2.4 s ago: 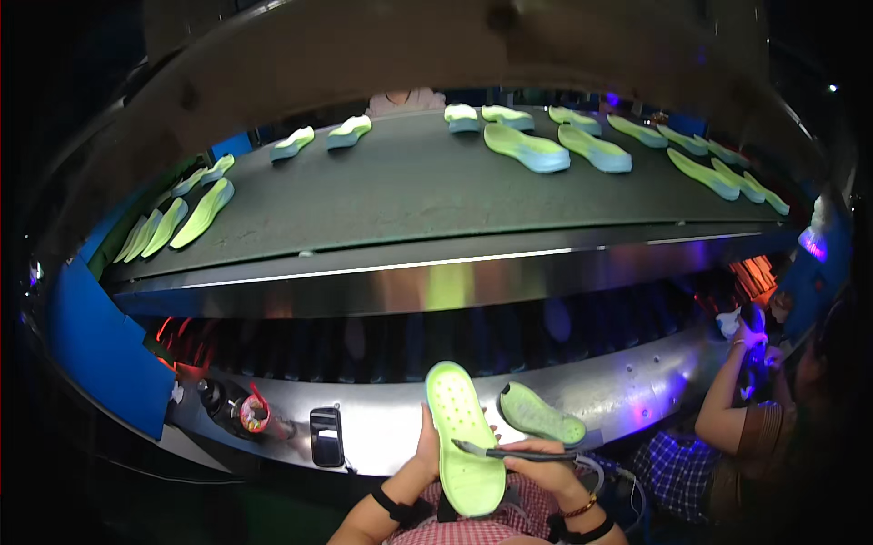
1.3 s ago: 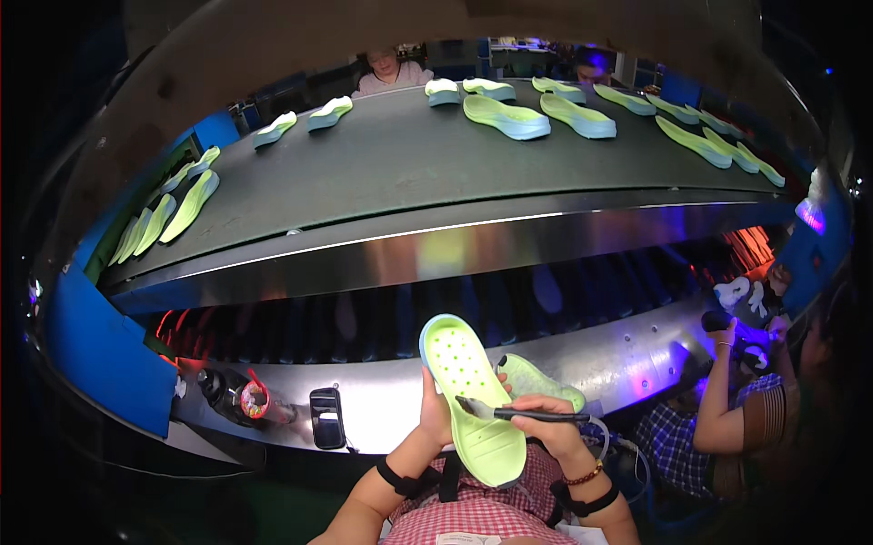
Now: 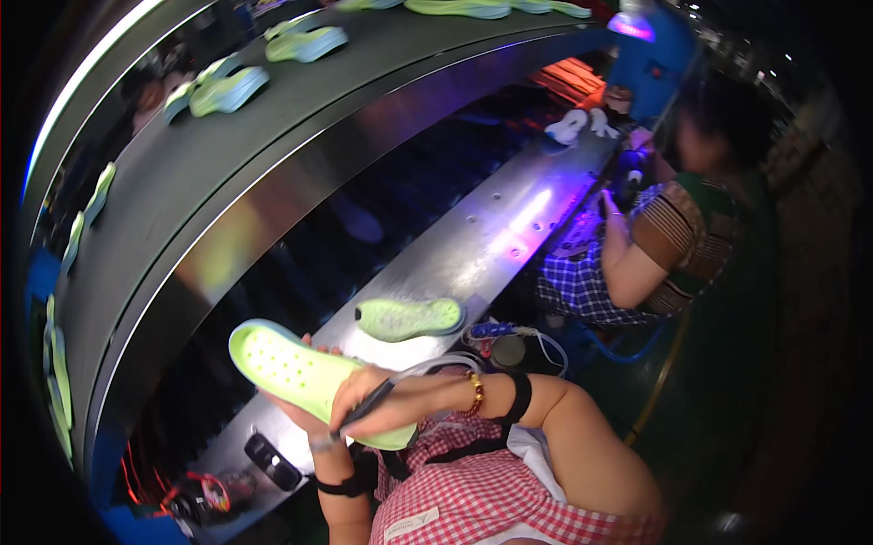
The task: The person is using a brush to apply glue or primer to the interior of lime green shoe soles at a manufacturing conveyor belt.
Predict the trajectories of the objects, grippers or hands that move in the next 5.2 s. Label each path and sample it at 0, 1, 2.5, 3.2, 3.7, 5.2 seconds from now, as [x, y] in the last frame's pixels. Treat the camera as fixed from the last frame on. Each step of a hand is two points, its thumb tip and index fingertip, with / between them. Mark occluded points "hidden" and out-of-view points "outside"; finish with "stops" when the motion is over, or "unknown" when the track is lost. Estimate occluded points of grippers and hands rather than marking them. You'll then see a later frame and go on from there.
black-handled glue brush: [357, 411] [411, 391] [408, 392] [413, 410] [434, 396] [395, 358]
lime green and blue shoe sole: [316, 383] [312, 376] [294, 314] [322, 294] [388, 351] [314, 345]
left hand: [262, 389]/[289, 339] [255, 402]/[291, 332] [280, 392]/[308, 339] [274, 368]/[303, 333] [330, 368]/[364, 356] [306, 363]/[312, 347]
right hand: [346, 421]/[331, 411] [406, 408]/[388, 397] [407, 405]/[389, 392] [416, 428]/[394, 421] [440, 398]/[416, 404] [407, 377]/[374, 383]

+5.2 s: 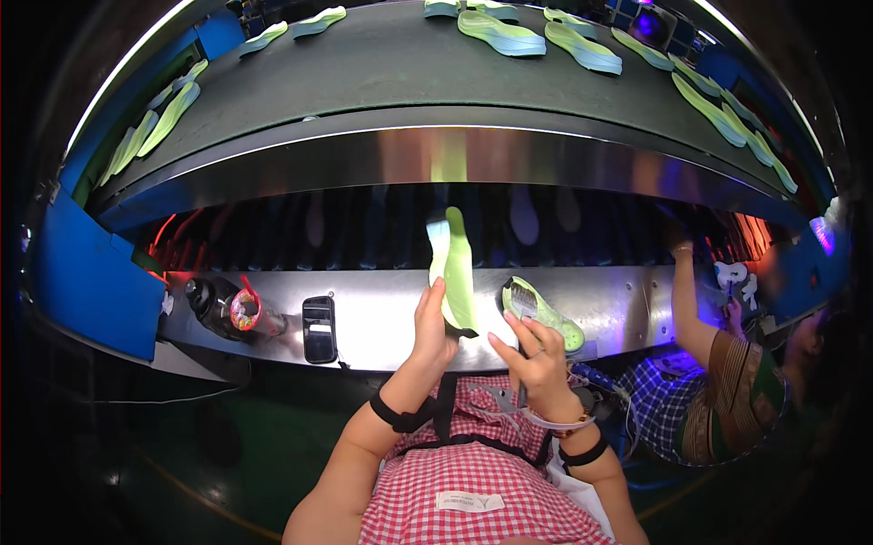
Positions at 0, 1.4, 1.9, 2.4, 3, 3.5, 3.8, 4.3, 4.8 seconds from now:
black-handled glue brush: [524, 334] [568, 341] [555, 332] [550, 331] [563, 330] [540, 342] [546, 335] [553, 326] [554, 308]
lime green and blue shoe sole: [452, 272] [289, 64] stops
lime green and blue shoe sole: [502, 34] [502, 34] [525, 41] [561, 43] [528, 116] [481, 299] [498, 321] [485, 320] [504, 319]
left hand: [440, 280]/[452, 273] [250, 102]/[291, 90] [527, 49]/[513, 26] [573, 78]/[587, 61] [440, 111]/[444, 107] [449, 305]/[485, 310] [491, 342]/[506, 331] [478, 335]/[500, 327] [452, 289]/[515, 292]
right hand: [515, 354]/[493, 338] [562, 336]/[567, 307] [547, 334]/[557, 300] [543, 334]/[553, 299] [550, 324]/[574, 291] [528, 344]/[534, 306] [525, 355]/[501, 327] [547, 321]/[546, 286] [551, 315]/[550, 299]

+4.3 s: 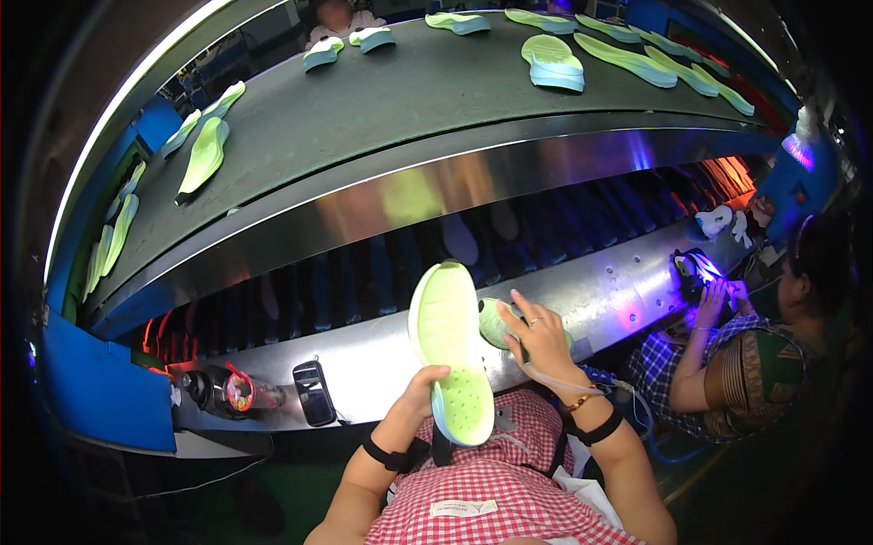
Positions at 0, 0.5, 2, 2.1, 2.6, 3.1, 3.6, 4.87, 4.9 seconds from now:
black-handled glue brush: [520, 343] [515, 326] [505, 347] [500, 351] [512, 347] [531, 365] [536, 382] [560, 400] [560, 392]
lime green and blue shoe sole: [452, 353] [468, 349] [461, 348] [462, 345] [434, 327] [401, 318] [393, 308] [508, 347] [507, 348]
left hand: [447, 370]/[471, 355] [410, 332]/[475, 318] [400, 325]/[459, 305] [399, 323]/[460, 302] [369, 327]/[434, 289] [336, 330]/[403, 281] [323, 328]/[393, 273] [454, 356]/[482, 352] [452, 355]/[482, 353]
right hand: [514, 339]/[500, 307] [512, 334]/[508, 318] [490, 370]/[481, 355] [492, 364]/[484, 349] [501, 372]/[493, 354] [514, 392]/[506, 376] [521, 396]/[511, 380] [550, 413]/[535, 405] [551, 410]/[535, 400]

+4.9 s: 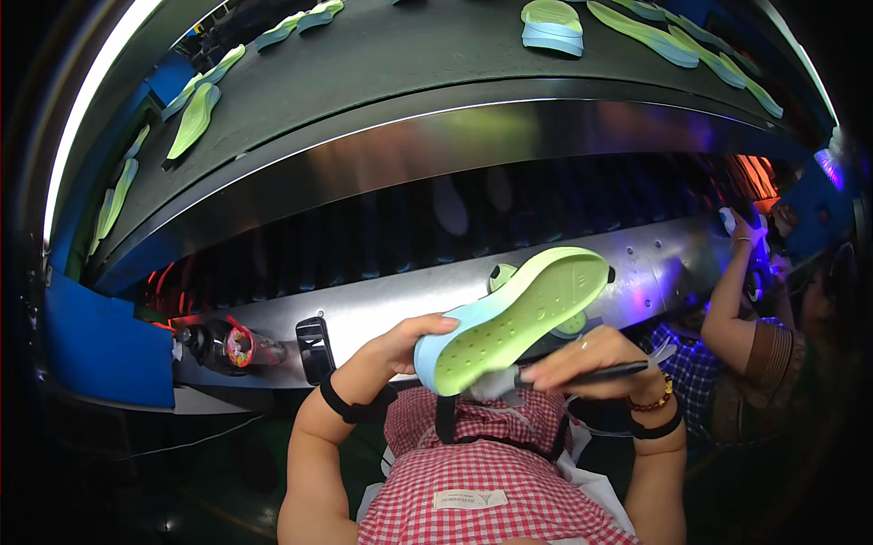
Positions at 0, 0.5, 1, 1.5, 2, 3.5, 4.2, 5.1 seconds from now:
black-handled glue brush: [562, 376] [566, 383] [555, 345] [536, 324] [535, 348] [552, 365] [560, 400] [577, 346]
lime green and blue shoe sole: [511, 320] [488, 322] [473, 310] [466, 318] [441, 307] [468, 225] [535, 308] [490, 322]
left hand: [452, 323]/[484, 323] [412, 316]/[446, 316] [370, 309]/[416, 304] [406, 280]/[478, 268] [370, 288]/[443, 258] [409, 285]/[463, 257] [475, 305]/[507, 311] [434, 319]/[456, 328]
right hand: [550, 394]/[535, 382] [561, 389]/[551, 378] [553, 366]/[549, 351] [522, 335]/[521, 319] [519, 371]/[513, 352] [529, 381]/[521, 361] [554, 406]/[532, 399] [582, 361]/[562, 350]

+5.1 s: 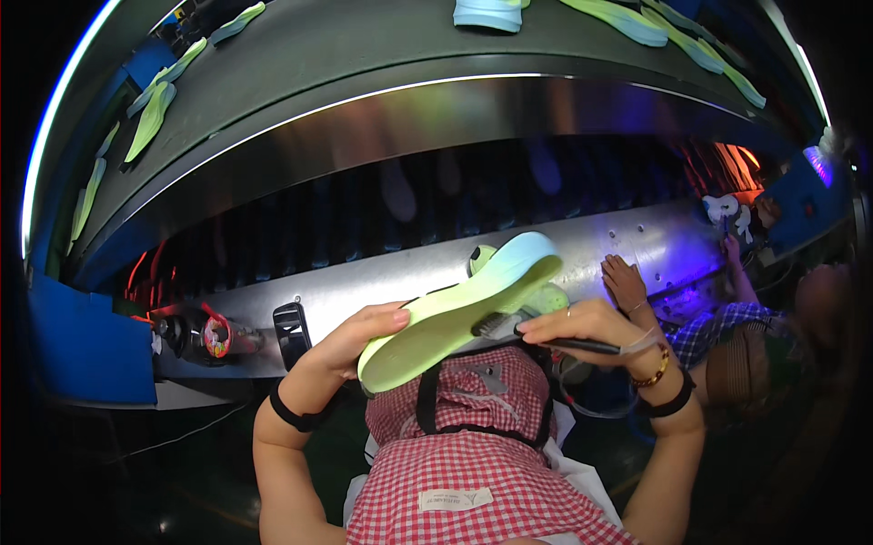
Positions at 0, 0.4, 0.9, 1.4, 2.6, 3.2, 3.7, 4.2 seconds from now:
black-handled glue brush: [548, 337] [505, 333] [519, 311] [513, 296] [542, 343] [549, 295] [525, 285] [515, 280]
lime green and blue shoe sole: [460, 312] [486, 287] [473, 274] [468, 269] [456, 251] outside stops
left hand: [403, 310]/[427, 317] [425, 293]/[458, 288] [417, 293]/[452, 283] [421, 289]/[453, 279] [387, 291]/[416, 269] [417, 72]/[402, 43] [498, 107]/[485, 81] [500, 106]/[489, 83]
right hand: [553, 352]/[533, 341] [497, 339]/[488, 326] [508, 316]/[507, 300] [502, 298]/[505, 284] [575, 346]/[545, 322] [574, 298]/[561, 286] [531, 314]/[527, 310] [526, 265]/[521, 260]

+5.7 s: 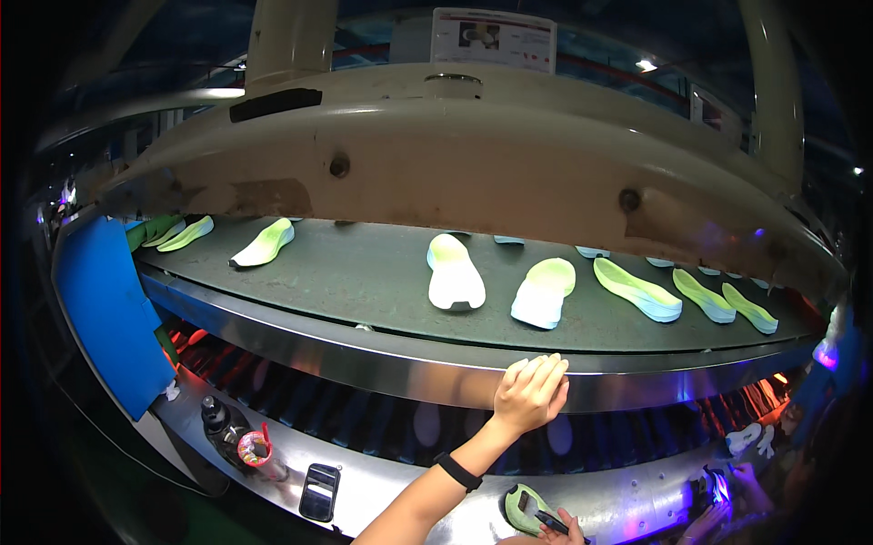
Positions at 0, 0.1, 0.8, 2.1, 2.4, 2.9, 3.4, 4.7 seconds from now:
black-handled glue brush: [548, 519] [548, 519] [551, 522] [577, 526] [558, 515] [550, 491] [527, 500] [561, 531]
lime green and blue shoe sole: [543, 293] [543, 293] [543, 293] [477, 518] [502, 511] [510, 518] [510, 507] [479, 466]
left hand: [565, 381]/[564, 364] [565, 383]/[564, 363] [561, 352]/[555, 332] [465, 515]/[493, 518] [458, 486]/[513, 495] [473, 487]/[528, 496] [466, 480]/[510, 481] [416, 457]/[490, 442]
right hand: [566, 513]/[551, 506] [570, 513]/[551, 506] [570, 523]/[543, 519] [572, 529]/[579, 522] [554, 524]/[560, 511] [544, 494]/[545, 485] [515, 500]/[519, 490] outside/[540, 532]

